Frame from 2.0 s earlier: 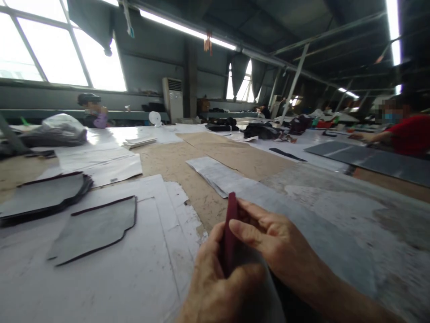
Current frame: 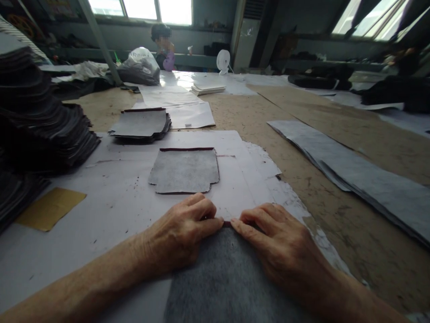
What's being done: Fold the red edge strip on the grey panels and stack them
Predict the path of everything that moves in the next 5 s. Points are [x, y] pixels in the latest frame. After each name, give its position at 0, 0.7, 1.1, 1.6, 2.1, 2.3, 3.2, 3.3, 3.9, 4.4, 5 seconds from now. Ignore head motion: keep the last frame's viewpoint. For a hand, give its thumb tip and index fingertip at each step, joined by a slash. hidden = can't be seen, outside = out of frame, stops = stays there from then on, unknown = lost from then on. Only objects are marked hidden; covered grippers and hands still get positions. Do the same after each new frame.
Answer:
grey panel with red edge: [222, 278] [214, 279] [212, 279] [210, 270] [208, 265] [204, 262] [206, 271] [221, 277] [254, 286] [254, 274] [255, 279]
left hand: [206, 224]/[224, 230] [202, 227]/[222, 231] [185, 219]/[206, 225] [190, 224]/[203, 228] [157, 211]/[173, 221] [158, 222]/[178, 229] [162, 230]/[178, 239] [165, 228]/[176, 233] [262, 223]/[275, 226] [259, 232]/[284, 233] [264, 239]/[278, 240]
right hand: [248, 229]/[230, 224] [237, 240]/[223, 234] [236, 239]/[216, 227] [221, 230]/[205, 226] [221, 233]/[195, 218] [222, 232]/[192, 215] [228, 224]/[201, 211] [263, 225]/[245, 213] [313, 261]/[284, 242] [306, 257]/[277, 236] [306, 250]/[284, 227]

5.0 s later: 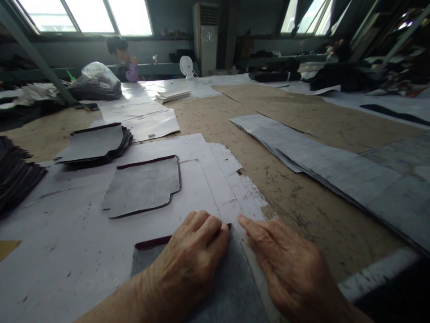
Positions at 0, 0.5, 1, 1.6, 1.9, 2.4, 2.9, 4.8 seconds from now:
grey panel with red edge: [208, 287] [211, 291] [207, 292] [184, 299] [169, 302] [171, 287] [145, 262] [148, 190]
left hand: [217, 240]/[234, 237] [188, 241]/[213, 232] [187, 258]/[214, 234] [141, 261]/[173, 241] [140, 249]/[164, 223] [145, 245]/[151, 242] [122, 236]/[121, 246] unknown
right hand: [255, 241]/[235, 223] [258, 249]/[228, 228] [256, 214]/[240, 206] [233, 241]/[208, 235] [200, 234]/[188, 232] [188, 231]/[186, 241] [163, 224]/[171, 240] [224, 197]/[223, 189]

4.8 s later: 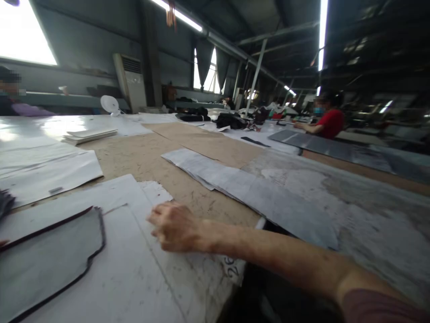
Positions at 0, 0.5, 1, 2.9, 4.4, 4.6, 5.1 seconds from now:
grey panel with red edge: [302, 220] [302, 220] [313, 209] [221, 257] outside outside outside
right hand: [153, 232]/[153, 225] [285, 232]/[280, 217] [287, 228]/[283, 219] outside/[195, 316] [167, 250]/[159, 264] [168, 254]/[153, 264] [157, 267]/[151, 273]

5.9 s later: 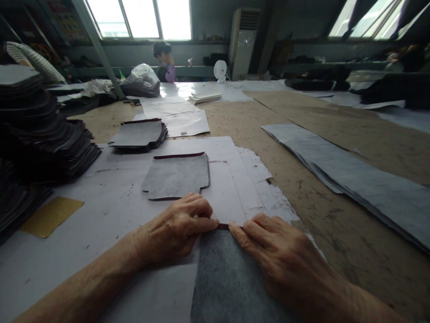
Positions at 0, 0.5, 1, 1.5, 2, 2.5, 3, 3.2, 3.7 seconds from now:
grey panel with red edge: [235, 280] [236, 272] [231, 265] [227, 264] [246, 283] [276, 293] [285, 289] [284, 287] [281, 283]
left hand: [201, 223]/[222, 230] [200, 224]/[223, 227] [191, 247]/[201, 257] [189, 247]/[196, 258] [201, 235]/[207, 242] [276, 236]/[289, 233] [283, 235]/[302, 236] [279, 241]/[304, 238] [281, 241]/[310, 247]
right hand: [253, 239]/[233, 237] [237, 235]/[221, 239] [236, 233]/[209, 223] [241, 235]/[206, 224] [287, 234]/[269, 220] [338, 269]/[317, 246] [339, 274]/[305, 243] [337, 272]/[306, 245] [337, 270]/[305, 245]

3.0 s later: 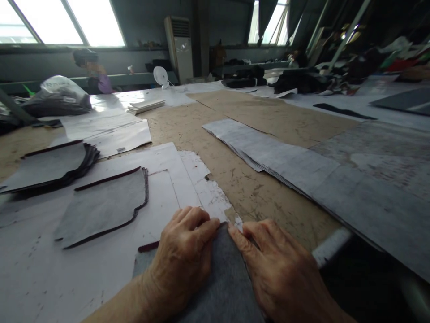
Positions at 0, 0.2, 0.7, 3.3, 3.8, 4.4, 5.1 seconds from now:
grey panel with red edge: [212, 283] [210, 280] [208, 276] hidden hidden outside [58, 294]
left hand: [211, 228]/[225, 222] [207, 235]/[227, 224] [208, 236]/[232, 230] unknown

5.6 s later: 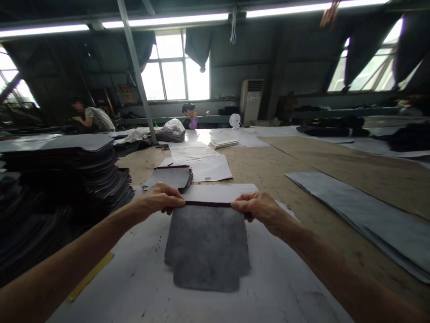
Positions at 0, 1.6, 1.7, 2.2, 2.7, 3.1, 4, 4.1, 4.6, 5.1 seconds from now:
grey panel with red edge: [207, 246] [242, 237] stops
right hand: [231, 205]/[236, 212] outside unknown

